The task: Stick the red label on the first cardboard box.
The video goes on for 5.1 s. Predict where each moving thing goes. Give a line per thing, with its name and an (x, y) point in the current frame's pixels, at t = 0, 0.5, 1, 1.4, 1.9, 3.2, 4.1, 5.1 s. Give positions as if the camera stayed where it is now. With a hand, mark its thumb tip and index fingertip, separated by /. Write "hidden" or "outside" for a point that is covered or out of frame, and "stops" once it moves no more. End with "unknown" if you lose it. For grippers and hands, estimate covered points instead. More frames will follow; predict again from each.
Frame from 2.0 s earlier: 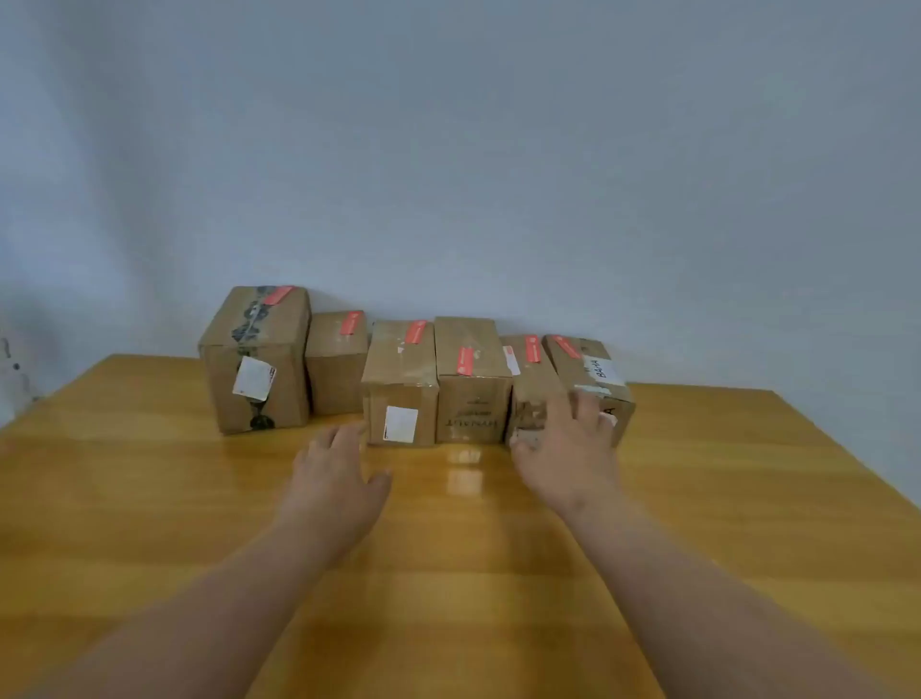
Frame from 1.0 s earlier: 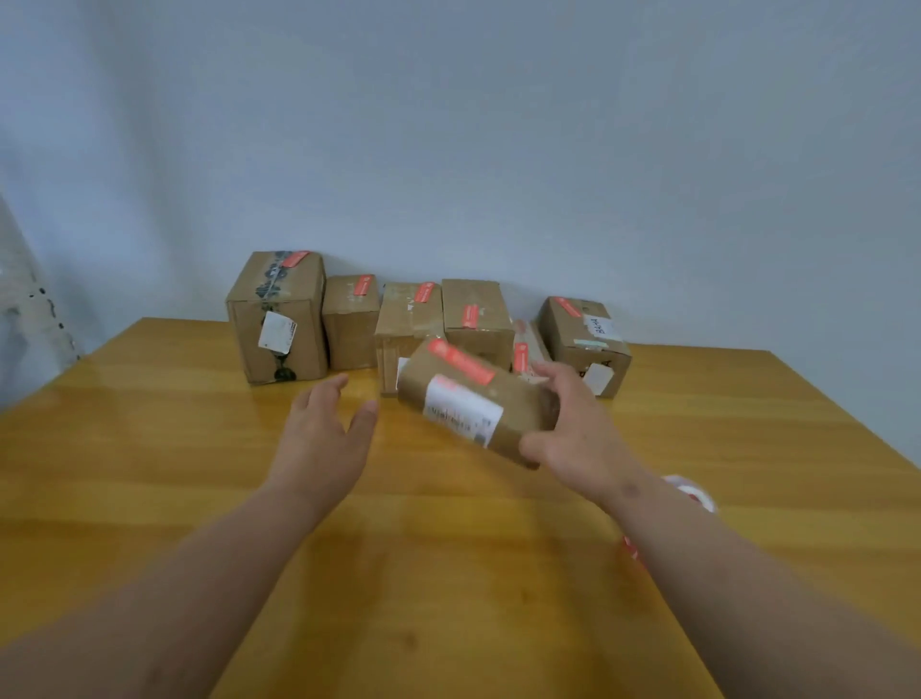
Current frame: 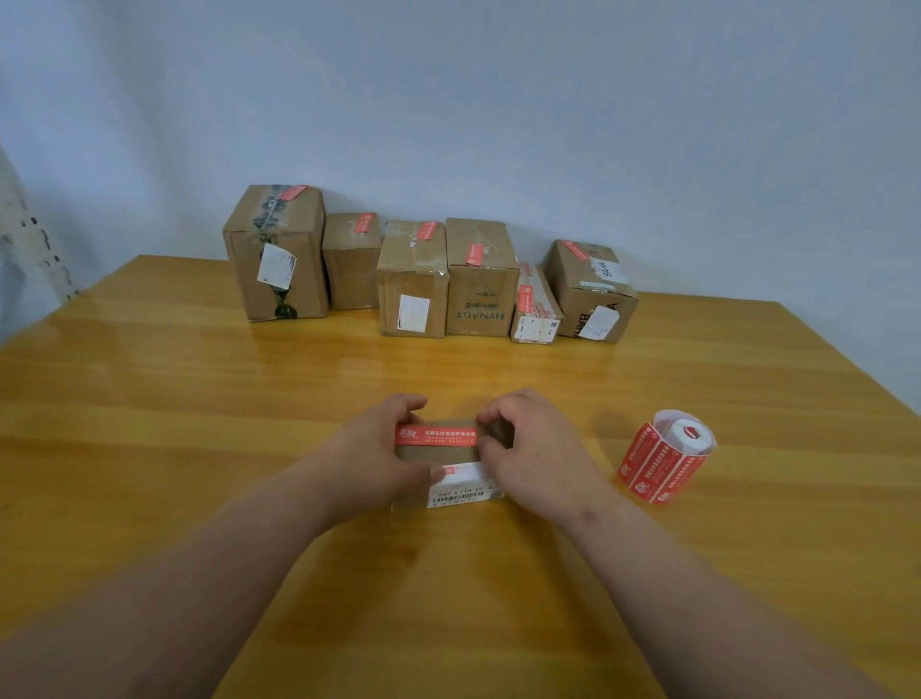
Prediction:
small cardboard box with white shipping label: (449, 464) (442, 465) (445, 462) (469, 462) stops
red label sticker: (436, 434) (430, 435) (437, 409) (474, 405) (473, 429) (470, 431) (472, 425) (469, 436)
left hand: (444, 467)/(429, 393) (442, 471)/(404, 398) (441, 466)/(405, 405) (435, 444)/(421, 414) (439, 442)/(426, 409) (438, 405)/(432, 423) (440, 413)/(433, 429) (438, 422)/(424, 434)
right hand: (476, 432)/(472, 421) (465, 416)/(469, 435) (473, 387)/(481, 405) (511, 391)/(514, 410) (502, 406)/(510, 422) (499, 408)/(503, 422) (497, 409)/(501, 421) (503, 411)/(511, 415)

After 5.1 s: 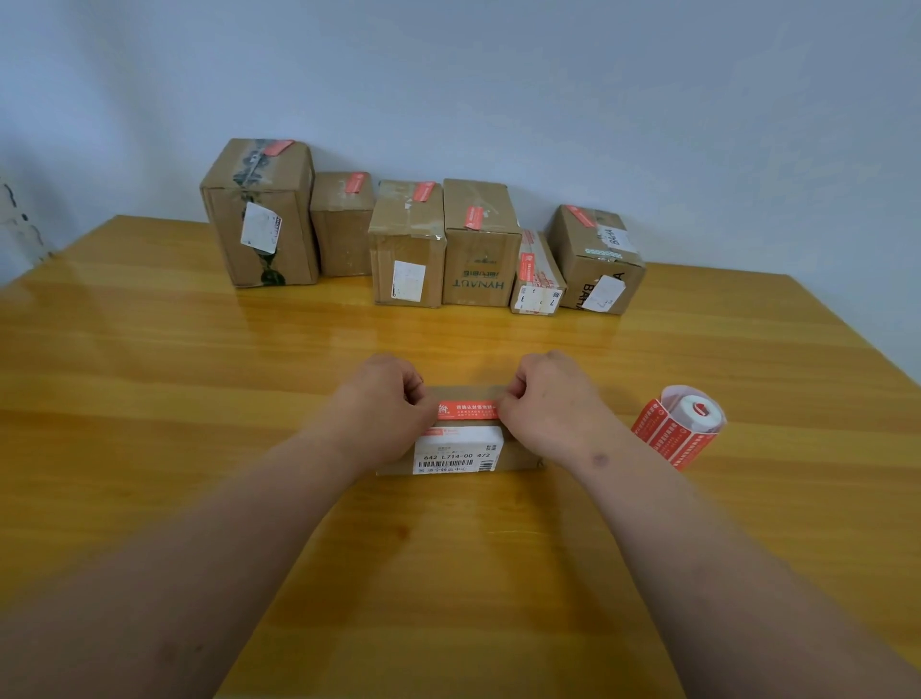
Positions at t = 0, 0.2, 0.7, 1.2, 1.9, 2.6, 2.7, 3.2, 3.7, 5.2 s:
small cardboard box with white shipping label: (460, 432) (459, 432) (459, 432) (457, 432) (459, 432) (458, 433) (459, 434) (458, 435) (451, 451) (441, 458)
red label sticker: (466, 411) (465, 413) (464, 410) (456, 413) (463, 414) (464, 411) (460, 413) (464, 412) (457, 429) hidden
left hand: (433, 395)/(418, 408) (434, 400)/(418, 390) (450, 399)/(420, 370) (412, 411)/(417, 373) (433, 395)/(414, 371) (457, 401)/(423, 375) (464, 412)/(425, 378) (430, 395)/(418, 373) (418, 491)/(426, 401) (442, 446)/(402, 425)
right hand: (502, 385)/(511, 389) (491, 393)/(519, 375) (469, 400)/(507, 374) (475, 407)/(502, 379) (480, 391)/(492, 384) (461, 404)/(494, 379) (465, 406)/(492, 378) (490, 386)/(491, 383) (491, 488)/(489, 382) (517, 414)/(518, 421)

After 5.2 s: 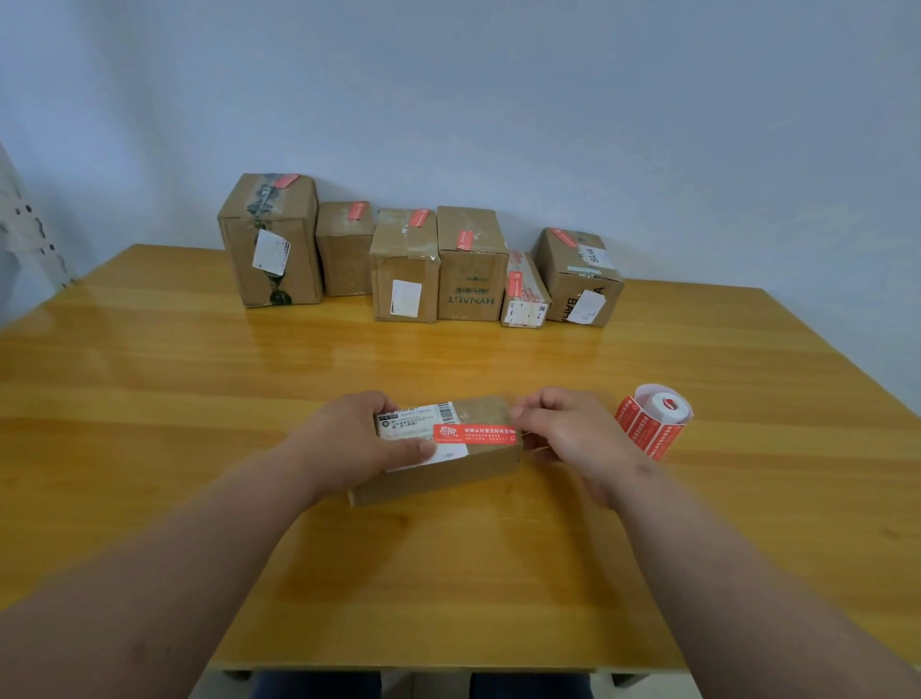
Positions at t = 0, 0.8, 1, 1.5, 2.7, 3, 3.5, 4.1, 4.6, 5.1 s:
small cardboard box with white shipping label: (437, 451) (471, 478) (471, 468) (469, 463) stops
red label sticker: (473, 434) (448, 423) (443, 427) (437, 432) (438, 433) (438, 433) (443, 431) (452, 426) (455, 423) (454, 414)
left hand: (438, 441)/(402, 424) (435, 447)/(419, 412) (439, 451)/(388, 438) (405, 449)/(423, 422) (395, 420)/(409, 414) (397, 443)/(408, 426) (410, 418)/(411, 422) (426, 394)/(434, 402) (437, 396)/(444, 398) (438, 393)/(447, 363)
right hand: (506, 411)/(506, 418) (460, 422)/(464, 398) (456, 483)/(463, 428) (469, 476)/(451, 405) (467, 479)/(452, 405) (466, 478)/(453, 405) (467, 477)/(454, 404) (466, 477)/(455, 404) (465, 476)/(454, 407) (464, 476)/(467, 399)

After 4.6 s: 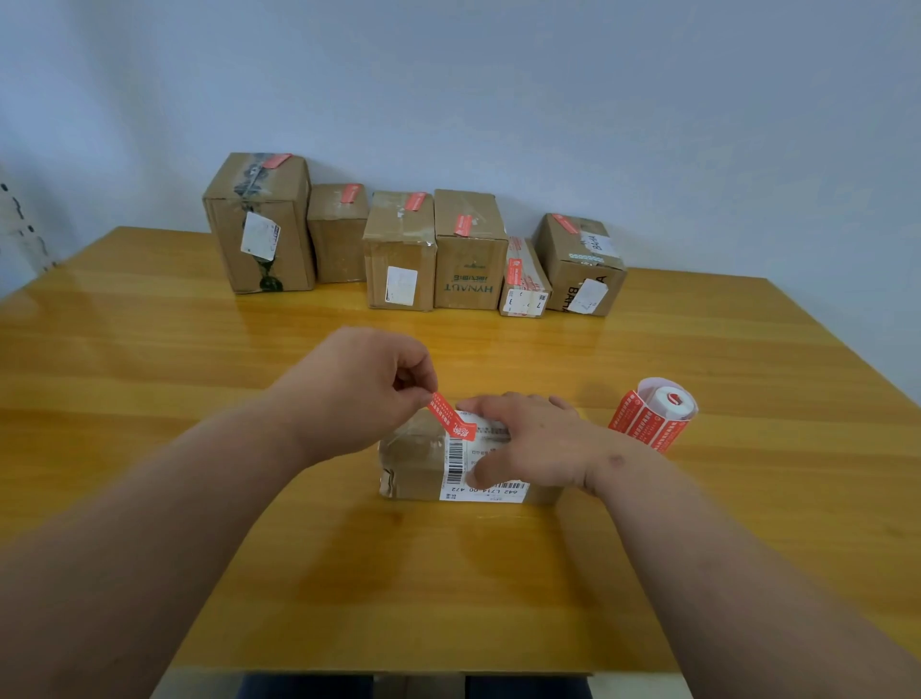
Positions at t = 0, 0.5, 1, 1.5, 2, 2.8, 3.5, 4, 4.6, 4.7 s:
red label sticker: (450, 418) (449, 408) (457, 410) (432, 378) (439, 382) (444, 388) (461, 424) (487, 379) (480, 397) (476, 401)
left hand: (433, 389)/(440, 392) (433, 387)/(443, 355) (438, 379)/(458, 357) (405, 370)/(398, 339) (405, 371)/(400, 347) (411, 355)/(425, 363) (466, 407)/(461, 345) (451, 399)/(444, 401) (455, 432)/(451, 420) (448, 436)/(447, 421)
right hand: (461, 473)/(450, 400) (460, 472)/(464, 391) (460, 471)/(464, 389) (483, 408)/(471, 392) (475, 381)/(492, 403) (483, 409)/(484, 421) (459, 387)/(464, 393) (495, 353)/(499, 361) (494, 368)/(501, 370) (495, 376)/(502, 379)

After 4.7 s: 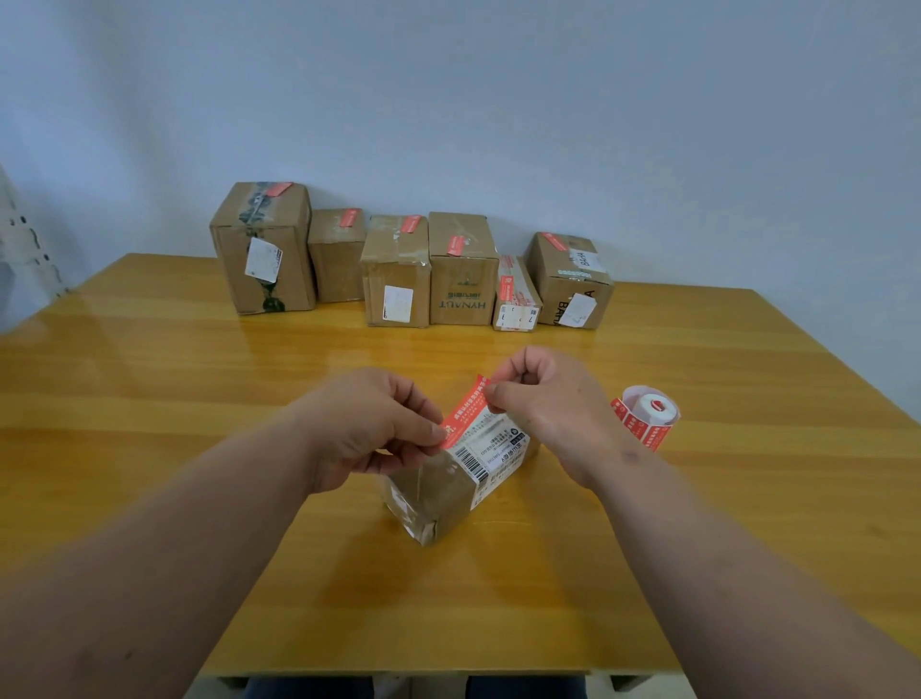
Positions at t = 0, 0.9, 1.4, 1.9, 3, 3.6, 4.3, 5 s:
small cardboard box with white shipping label: (459, 471) (459, 471) (459, 471) (459, 471) (423, 494) (427, 497) stops
red label sticker: (466, 411) (448, 443) (444, 446) (445, 450) (445, 462) (445, 460) (442, 466) (435, 469)
left hand: (440, 445)/(439, 431) (417, 444)/(420, 434) (414, 442)/(413, 432) (416, 443)/(411, 427) (446, 463)/(427, 453) (436, 460)/(428, 431) (419, 443)/(423, 429) (392, 478)/(419, 432)
right hand: (484, 387)/(490, 389) (480, 417)/(488, 435) (478, 425)/(484, 439) (478, 424)/(486, 438) (433, 457)/(480, 410) (441, 460)/(488, 424) (461, 428)/(485, 440) (451, 465)/(479, 441)

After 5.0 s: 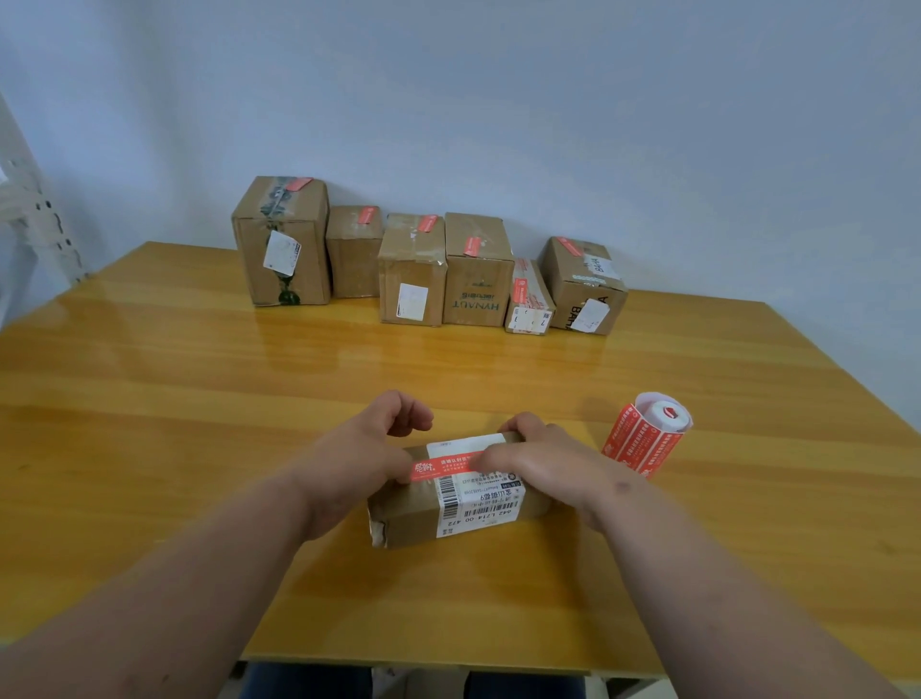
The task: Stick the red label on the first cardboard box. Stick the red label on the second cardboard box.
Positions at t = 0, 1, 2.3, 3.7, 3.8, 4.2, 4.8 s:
small cardboard box with white shipping label: (455, 490) (456, 491) (430, 423) (366, 323) (364, 324) (361, 316) (350, 308)
red label sticker: (448, 466) (460, 466) (430, 404) (360, 302) stops
HYNAUT cardboard box: (478, 270) (478, 270) (478, 270) (476, 266) (477, 269) (493, 306) (442, 433)
left hand: (406, 472)/(433, 428) (429, 465)/(436, 419) (405, 395)/(410, 372) (348, 326)/(364, 268) (342, 328)/(358, 271) (352, 336)/(356, 272) (451, 367)/(427, 335)
right hand: (464, 462)/(490, 440) (474, 463)/(490, 438) (465, 451)/(472, 379) (443, 261)/(493, 245) (446, 262)/(492, 248) (477, 284)/(520, 261) (534, 436)/(503, 370)

